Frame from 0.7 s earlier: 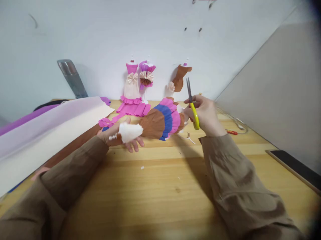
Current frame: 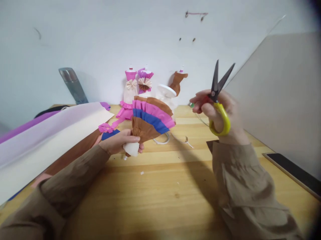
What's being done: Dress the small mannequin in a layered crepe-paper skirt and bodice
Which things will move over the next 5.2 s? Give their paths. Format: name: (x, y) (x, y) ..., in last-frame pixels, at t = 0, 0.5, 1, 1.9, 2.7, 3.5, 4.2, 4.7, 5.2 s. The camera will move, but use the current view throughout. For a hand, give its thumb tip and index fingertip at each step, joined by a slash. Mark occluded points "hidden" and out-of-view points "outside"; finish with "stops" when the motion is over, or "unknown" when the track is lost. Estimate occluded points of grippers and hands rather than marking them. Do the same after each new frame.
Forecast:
small mannequin in brown, blue, pink and cream layered skirt: (149, 123) (142, 125) (142, 127) (141, 129) (142, 129) (141, 122) (140, 119) (131, 111) (139, 117)
scissors with red and yellow handles: (215, 101) (192, 122) (187, 127) (187, 132) (187, 131) (188, 128) (187, 127) (185, 131) (191, 120)
left hand: (142, 140)/(142, 145) (128, 140)/(135, 150) (127, 142)/(134, 152) (126, 143)/(130, 151) (125, 143)/(130, 152) (128, 138)/(134, 143) (130, 136)/(133, 139) (133, 130)/(133, 133) (134, 135)/(136, 141)
right hand: (197, 104)/(196, 98) (177, 130)/(176, 115) (176, 137)/(176, 128) (174, 142)/(178, 130) (171, 137)/(180, 132) (173, 136)/(180, 129) (172, 131)/(178, 122) (172, 132)/(183, 127) (175, 133)/(178, 114)

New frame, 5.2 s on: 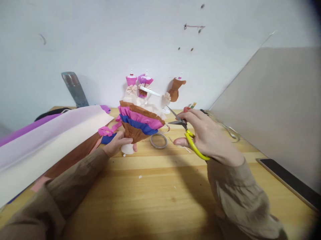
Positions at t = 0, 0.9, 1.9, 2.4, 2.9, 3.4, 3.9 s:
small mannequin in brown, blue, pink and cream layered skirt: (139, 122) (142, 125) (142, 124) (142, 124) (126, 112) (127, 116) (125, 111)
scissors with red and yellow handles: (188, 128) (185, 130) (184, 131) (181, 133) (174, 121) (180, 126) (149, 145)
left hand: (134, 140)/(135, 145) (135, 143)/(137, 147) (136, 143)/(138, 147) (139, 144)/(138, 147) (129, 130)/(134, 134) (131, 133)/(133, 136) (128, 132)/(140, 127)
right hand: (172, 140)/(176, 121) (171, 143)/(175, 125) (169, 141)/(174, 126) (167, 146)/(170, 126) (168, 131)/(170, 114) (165, 127)/(173, 119) (150, 145)/(142, 147)

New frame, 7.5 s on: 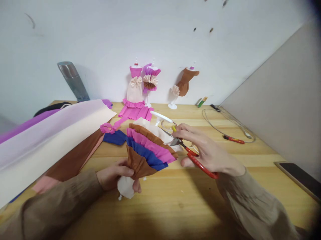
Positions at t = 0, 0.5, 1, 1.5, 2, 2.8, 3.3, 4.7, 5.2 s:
small mannequin in brown, blue, pink and cream layered skirt: (145, 153) (144, 147) (142, 144) (143, 145) (143, 145) (143, 145) (140, 142) stops
scissors with red and yellow handles: (184, 145) (186, 143) (189, 145) (191, 147) (191, 148) stops
left hand: (134, 174)/(140, 175) (137, 170)/(142, 172) (140, 169)/(140, 171) (136, 169)/(137, 176) (135, 170)/(137, 175) (135, 169)/(138, 173) (135, 167)/(136, 168) (137, 169)/(137, 170) (138, 166)/(134, 169)
right hand: (178, 165)/(169, 140) (176, 160)/(173, 137) (178, 165)/(175, 141) (180, 167)/(176, 142) (181, 168)/(179, 146) (182, 166)/(181, 147) (183, 163)/(188, 151) (180, 166)/(178, 142) (180, 168)/(180, 142)

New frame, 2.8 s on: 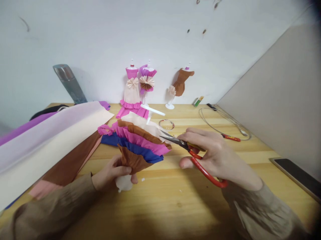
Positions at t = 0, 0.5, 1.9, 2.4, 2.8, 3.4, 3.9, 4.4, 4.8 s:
scissors with red and yellow handles: (188, 148) (190, 149) (186, 146) (188, 147) (188, 149) (191, 149) (193, 149) (197, 144) (193, 145)
right hand: (177, 166)/(177, 147) (177, 162)/(183, 150) (174, 165)/(173, 142) (175, 168)/(175, 142) (175, 169)/(176, 145) (176, 163)/(182, 147) (180, 165)/(184, 147) (182, 160)/(186, 142) (179, 157)/(183, 142)

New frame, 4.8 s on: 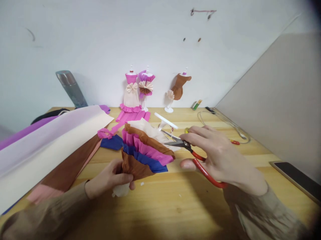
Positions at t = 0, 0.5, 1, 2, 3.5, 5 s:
small mannequin in brown, blue, pink and cream layered skirt: (143, 154) (144, 156) (145, 159) (142, 154) (145, 161) (141, 161)
scissors with red and yellow handles: (191, 149) (190, 151) (192, 153) (199, 147) (186, 153) (179, 149)
left hand: (136, 178)/(133, 178) (135, 181)/(133, 182) (133, 184)/(134, 183) (131, 178)/(134, 179) (135, 184)/(133, 184) (119, 180)/(125, 190)
right hand: (177, 161)/(181, 145) (178, 164)/(181, 146) (181, 172)/(181, 149) (184, 160)/(184, 143) (173, 170)/(176, 149) (173, 170)/(169, 147)

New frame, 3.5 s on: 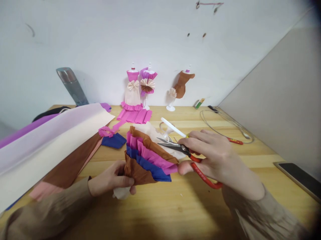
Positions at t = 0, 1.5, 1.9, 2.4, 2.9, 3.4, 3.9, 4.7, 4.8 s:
scissors with red and yellow handles: (189, 153) (182, 148) (182, 152) stops
left hand: (136, 184)/(134, 183) (120, 178)/(126, 189) (123, 177)/(127, 188) (121, 179)/(125, 190) (121, 178)/(127, 189) (122, 178)/(128, 188) unknown
right hand: (176, 170)/(179, 148) (175, 170)/(172, 146) (178, 175)/(172, 149) (176, 176)/(173, 149) stops

